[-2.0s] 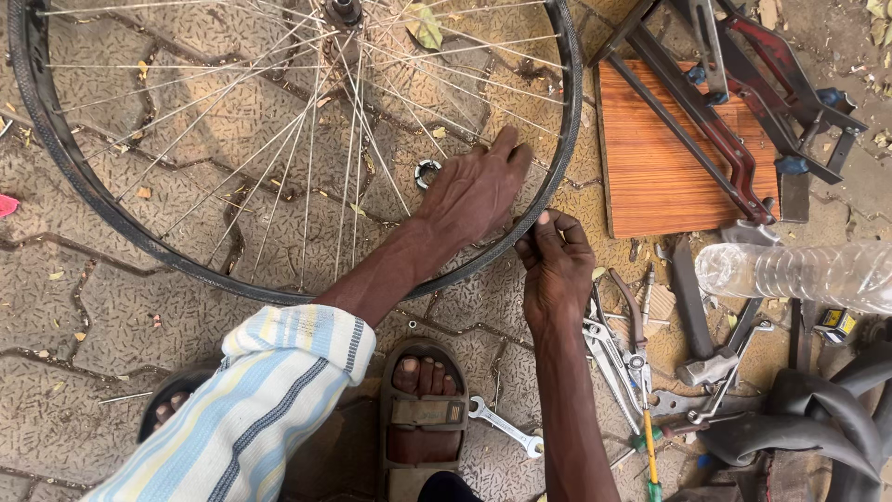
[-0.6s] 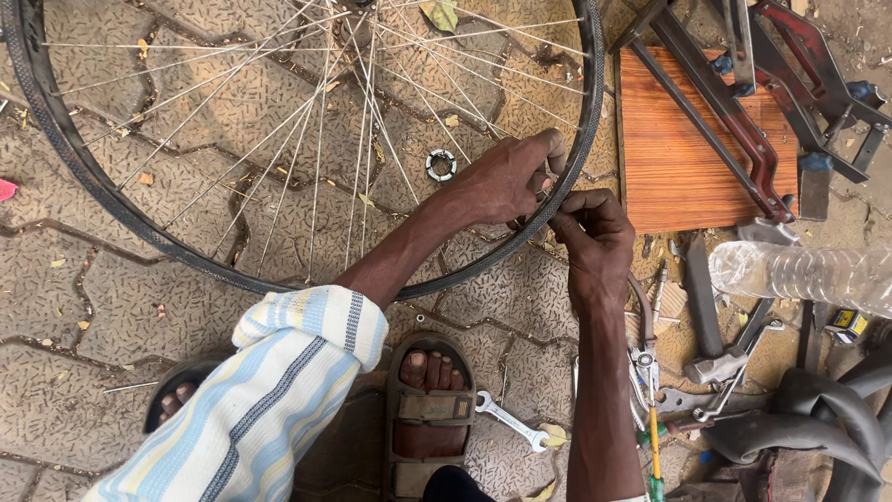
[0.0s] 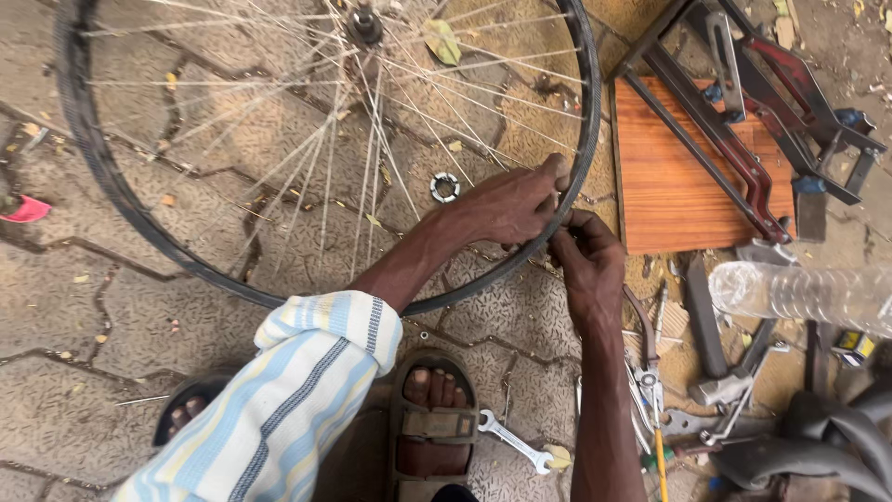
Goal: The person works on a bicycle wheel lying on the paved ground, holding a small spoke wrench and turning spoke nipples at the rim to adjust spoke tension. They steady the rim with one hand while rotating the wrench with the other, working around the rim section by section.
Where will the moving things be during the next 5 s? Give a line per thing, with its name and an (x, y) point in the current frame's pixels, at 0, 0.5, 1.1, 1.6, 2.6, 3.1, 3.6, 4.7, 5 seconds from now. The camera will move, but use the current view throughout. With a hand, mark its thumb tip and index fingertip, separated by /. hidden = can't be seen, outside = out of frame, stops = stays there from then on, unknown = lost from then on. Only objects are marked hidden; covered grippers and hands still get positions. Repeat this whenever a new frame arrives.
left hand: (547, 215)/(552, 179) (541, 222)/(551, 189) (543, 211)/(547, 182) (548, 211)/(548, 155) (542, 197)/(535, 161) (363, 118)/(349, 100) (402, 107)/(402, 89) (528, 169)/(543, 192) (538, 202)/(536, 188)
right hand: (553, 232)/(552, 222) (545, 233)/(548, 227) (553, 228)/(555, 218) (571, 250)/(570, 236) (535, 242)/(523, 250) (527, 238)/(520, 250) (545, 224)/(540, 234) (579, 217)/(580, 205) (554, 230)/(562, 221)

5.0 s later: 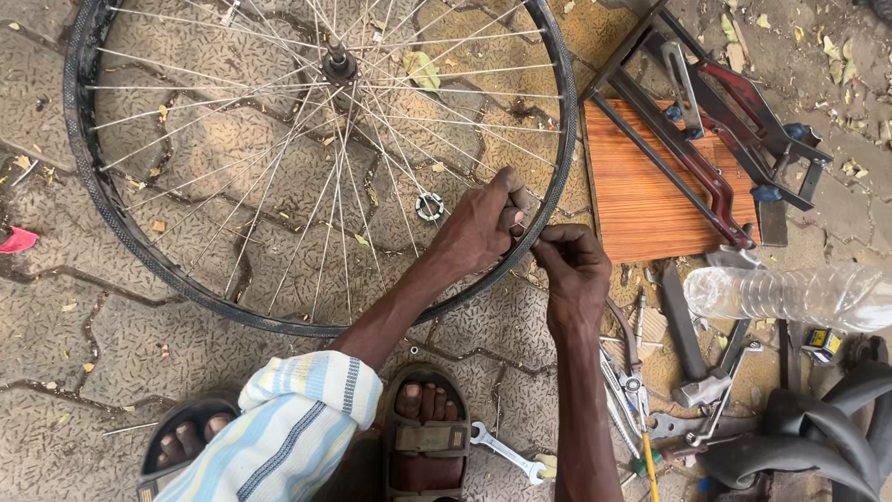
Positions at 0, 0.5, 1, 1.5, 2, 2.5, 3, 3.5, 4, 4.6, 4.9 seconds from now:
left hand: (520, 218)/(517, 204) (498, 229)/(516, 201) (515, 231)/(528, 211) (525, 219)/(524, 195) (519, 233)/(522, 203) (530, 218)/(531, 199) (538, 202)/(546, 177) (506, 247)/(516, 217) (501, 242)/(517, 213) (509, 247)/(527, 219) (522, 229)/(527, 209)
right hand: (536, 244)/(543, 235) (528, 249)/(541, 243) (525, 244)/(528, 231) (527, 242)/(530, 233) (546, 275)/(539, 253) (548, 271)/(540, 259) (493, 272)/(488, 282) (527, 271)/(523, 261) (519, 260)/(529, 257) (520, 255)/(525, 245) (523, 255)/(525, 246)

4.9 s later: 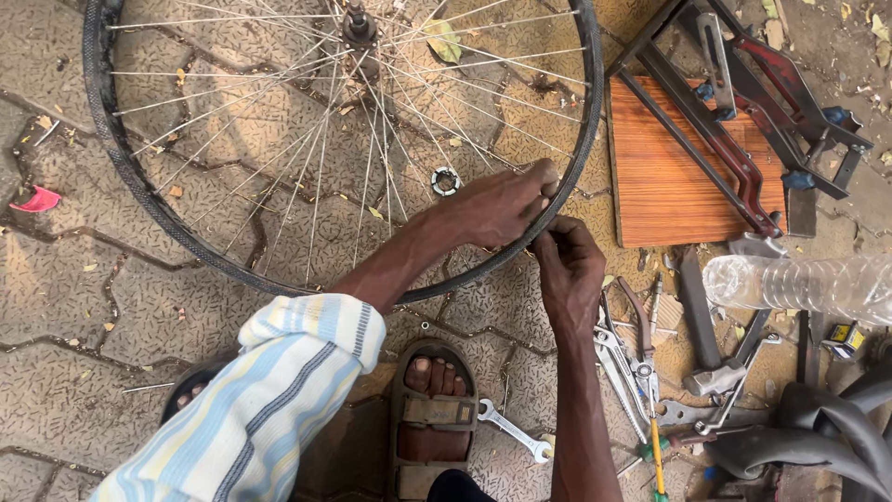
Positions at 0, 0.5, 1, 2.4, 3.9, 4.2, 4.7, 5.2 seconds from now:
black-rimmed spoked bicycle wheel: (358, 42) (368, 51) (373, 47) (366, 41) (392, 59) (412, 47) (415, 58) (397, 53)
small round silver spoke wrench: (445, 181) (445, 181) (448, 177) (585, 249) (391, 129) (335, 106) (235, 76) (237, 94)
left hand: (538, 210)/(545, 189) (541, 212)/(544, 182) (534, 218)/(544, 188) (543, 192)/(547, 151) (281, 168)/(235, 147) (197, 102)/(129, 62) (209, 84)/(144, 28) (202, 123)/(220, 115)
right hand: (538, 237)/(540, 228) (531, 231)/(530, 222) (458, 216)/(459, 203) (558, 253)/(579, 222) (402, 150)/(404, 94) (362, 131)/(344, 73) (280, 89)/(224, 45) (286, 103)/(261, 81)

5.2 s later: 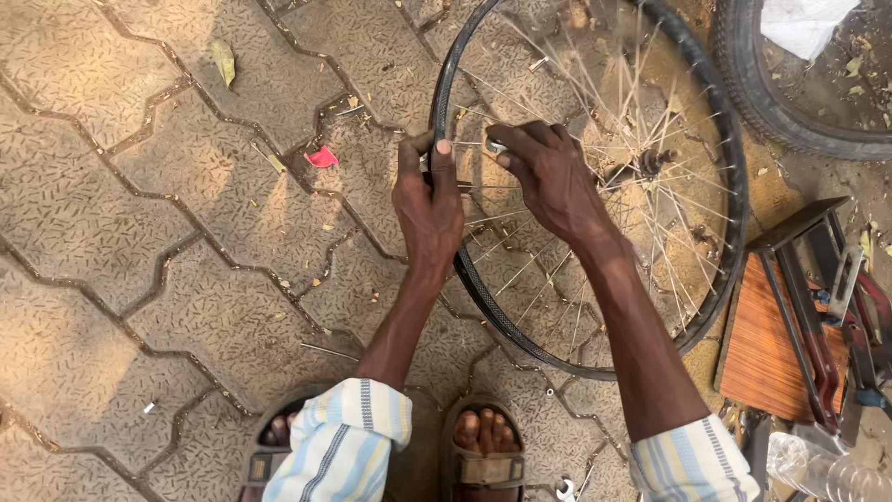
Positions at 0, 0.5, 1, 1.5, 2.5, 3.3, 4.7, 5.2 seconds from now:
small round silver spoke wrench: (498, 145) (470, 141) (470, 147) (470, 144) (465, 124) (465, 123) (467, 118) (507, 120)
left hand: (442, 148)/(443, 143) (439, 140)/(447, 137) (438, 146)/(444, 139) (439, 141)/(442, 139) (435, 115)/(440, 105) (431, 117)/(441, 107) (434, 115)/(440, 107) (439, 118)/(438, 128)
right hand: (503, 159)/(491, 134) (461, 165)/(468, 138) (465, 167)/(468, 149) (460, 161)/(467, 144) (456, 138)/(466, 133) (458, 143)/(467, 135) (452, 133)/(460, 118) (484, 133)/(502, 101)

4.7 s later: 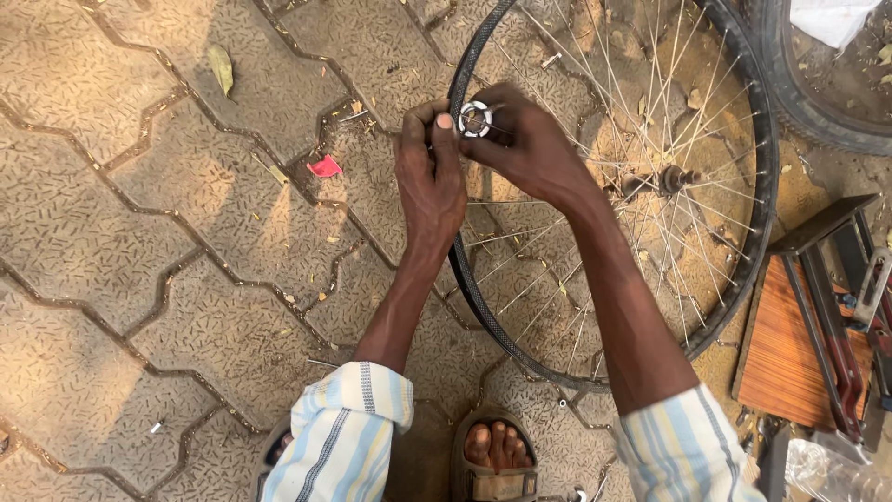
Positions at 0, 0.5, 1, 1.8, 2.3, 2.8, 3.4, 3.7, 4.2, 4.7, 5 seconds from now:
small round silver spoke wrench: (475, 119) (517, 120) (474, 147) (479, 144) (476, 145) (475, 146) (498, 141) (467, 132) stops
left hand: (441, 117)/(447, 107) (446, 120)/(445, 130) (439, 128)/(448, 148) (444, 120)/(452, 144) (445, 125)/(451, 141) (442, 126)/(449, 144) (448, 126)/(448, 109) stops
right hand: (460, 135)/(468, 118) (494, 134)/(512, 101) (474, 148)/(480, 150) (473, 146)/(483, 135) (474, 152)/(485, 149) (470, 154)/(478, 150) (489, 164)/(497, 127) (469, 150)/(464, 112) (464, 139)/(471, 129) (475, 159)/(482, 154) (470, 148)/(483, 124)

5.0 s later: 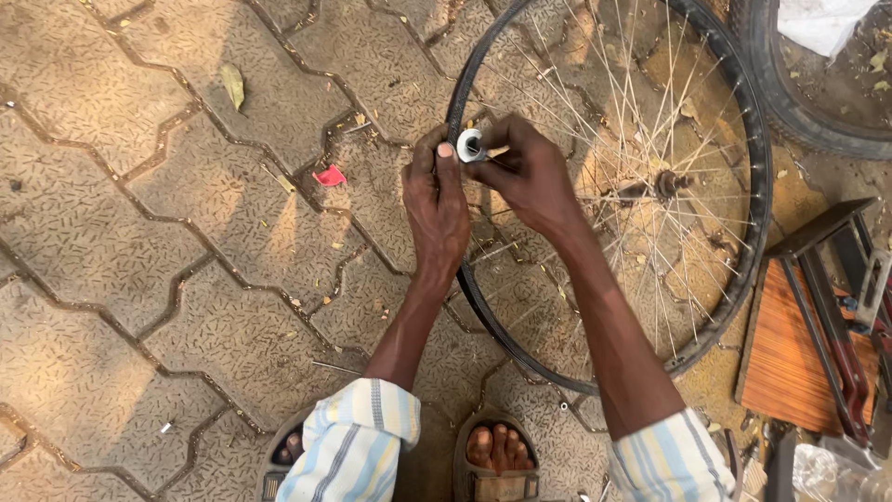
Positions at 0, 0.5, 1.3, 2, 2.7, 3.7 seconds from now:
small round silver spoke wrench: (472, 145) (472, 148) (470, 157) (498, 133) (472, 138) (492, 132)
left hand: (446, 142)/(447, 124) (443, 142)/(447, 126) (441, 158)/(449, 141) (442, 146)/(437, 117) (435, 157)/(438, 127) (453, 132)/(446, 106)
right hand: (470, 158)/(482, 135) (465, 159)/(469, 148) (460, 166)/(465, 154) (495, 150)/(502, 119) (462, 144)/(478, 127) (479, 159)/(484, 117)

